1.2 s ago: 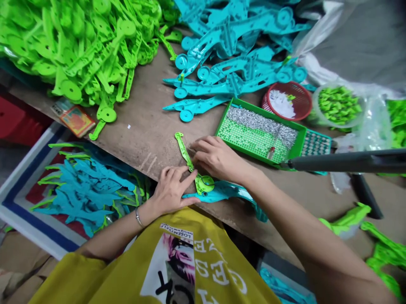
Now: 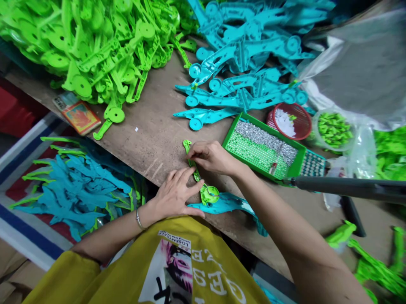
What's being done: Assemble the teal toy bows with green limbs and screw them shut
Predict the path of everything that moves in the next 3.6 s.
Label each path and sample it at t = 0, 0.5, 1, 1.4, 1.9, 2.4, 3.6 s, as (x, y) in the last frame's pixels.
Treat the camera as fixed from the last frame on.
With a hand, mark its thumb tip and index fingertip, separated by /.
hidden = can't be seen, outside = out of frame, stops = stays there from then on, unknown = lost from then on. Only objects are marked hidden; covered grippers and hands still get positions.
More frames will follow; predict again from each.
right hand: (193, 158)/(188, 161) (195, 158)/(188, 158) (196, 158)/(191, 159) (200, 160)/(190, 159) (197, 156)/(193, 154) (196, 156)/(190, 155) (197, 170)/(189, 162)

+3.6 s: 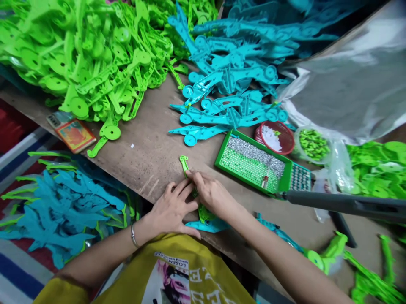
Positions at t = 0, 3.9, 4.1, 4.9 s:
bunch of clear plastic blade inserts: hidden (364, 73) (288, 74) (216, 113)
left hand: (202, 238)/(198, 200) (321, 88)/(326, 66) (261, 97)/(264, 70) (225, 167)/(219, 163)

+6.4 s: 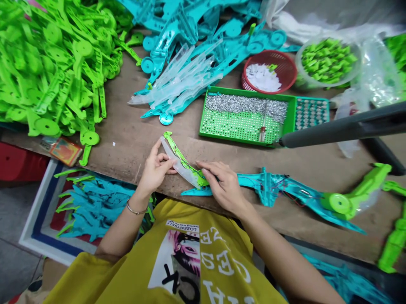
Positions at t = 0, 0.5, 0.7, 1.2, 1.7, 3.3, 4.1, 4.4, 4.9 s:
green limb cover: hidden hidden hidden hidden hidden (129, 72) (197, 181) (189, 176) (184, 169)
left hand: (177, 160)/(162, 139) (178, 160)/(163, 138) (177, 159)/(165, 137) (177, 156)/(173, 136) (168, 155)/(169, 139) (121, 69)/(130, 66) (198, 206)/(207, 201) (150, 142)/(151, 134) (157, 135)/(160, 131)
right hand: (204, 170)/(195, 165) (194, 181)/(190, 170) (194, 180)/(188, 171) (193, 180)/(191, 167) (193, 185)/(197, 161) (212, 167)/(207, 161) (188, 167)/(183, 154) (175, 164)/(170, 154) (170, 156)/(174, 154)

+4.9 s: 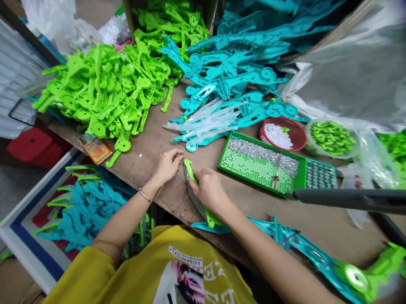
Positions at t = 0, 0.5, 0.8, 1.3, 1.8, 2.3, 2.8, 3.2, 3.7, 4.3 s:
green limb cover: (201, 194) (202, 197) (202, 197) (203, 200) (210, 193) (215, 191) (219, 189) stops
grey electric screwdriver: (357, 198) (357, 198) (357, 198) (357, 198) (357, 198) (357, 198) (357, 198) (357, 198) (357, 198) outside
left hand: (182, 157)/(186, 154) (189, 162)/(189, 156) (189, 163)/(188, 156) (193, 161)/(189, 159) (220, 197)/(211, 190) (227, 195)/(215, 192) (242, 215)/(230, 204) (238, 225)/(221, 200) (227, 188)/(213, 183) (224, 197)/(211, 182)
right hand: (190, 179)/(193, 178) (189, 179)/(191, 177) (188, 181)/(188, 171) (187, 183)/(191, 184) (205, 183)/(202, 182) (228, 217)/(225, 207) (234, 214)/(228, 204) (234, 216)/(225, 207) (256, 199)/(265, 194) (310, 170)/(329, 160)

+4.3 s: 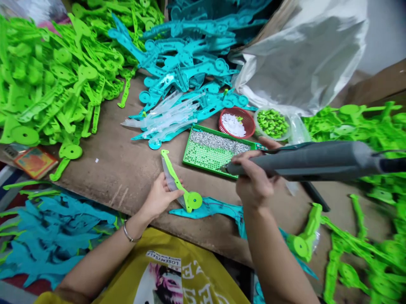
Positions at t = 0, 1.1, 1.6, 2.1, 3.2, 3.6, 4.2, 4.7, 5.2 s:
grey electric screwdriver: (304, 161) (270, 158) (260, 161) (249, 163) (218, 132) (193, 128) (231, 142) (220, 138) (258, 232)
left hand: (186, 192)/(175, 178) (184, 189)/(176, 179) (186, 189)/(176, 179) (184, 191)/(174, 174) (177, 159)/(173, 155) (177, 160)/(174, 152) (176, 159)/(171, 155) stops
right hand: (245, 159)/(259, 147) (214, 152)/(222, 151) unknown

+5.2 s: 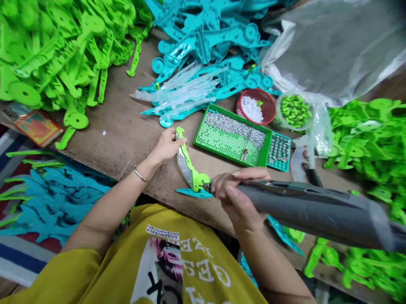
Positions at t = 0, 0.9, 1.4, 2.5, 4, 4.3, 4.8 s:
teal toy bow body with green limbs: (244, 207) (244, 207) (245, 198) (208, 187) (213, 191) stops
bunch of clear plastic blade inserts: (179, 92) (179, 92) (179, 92) (179, 92) (196, 67) (188, 52) (240, 45)
clear plastic blade insert: (184, 165) (184, 165) (181, 157) (142, 161) (147, 158) stops
green limb cover: (191, 165) (191, 165) (185, 152) (149, 158) (157, 160) stops
grey electric screwdriver: (304, 209) (298, 219) (374, 185) (337, 160) stops
teal bow cover half: hidden hidden hidden hidden (221, 81) (219, 86) (238, 45)
left hand: (186, 140)/(183, 134) (187, 140)/(181, 134) (212, 201)/(222, 182) (174, 188)/(179, 175) (188, 66)/(193, 43) (202, 88)/(208, 76) (224, 54)/(230, 45)
right hand: (229, 189)/(242, 178) (227, 192)/(232, 177) (300, 167)/(320, 157) (274, 209)/(266, 203) (268, 202)/(260, 198) (267, 199)/(257, 196) (271, 200)/(259, 196)

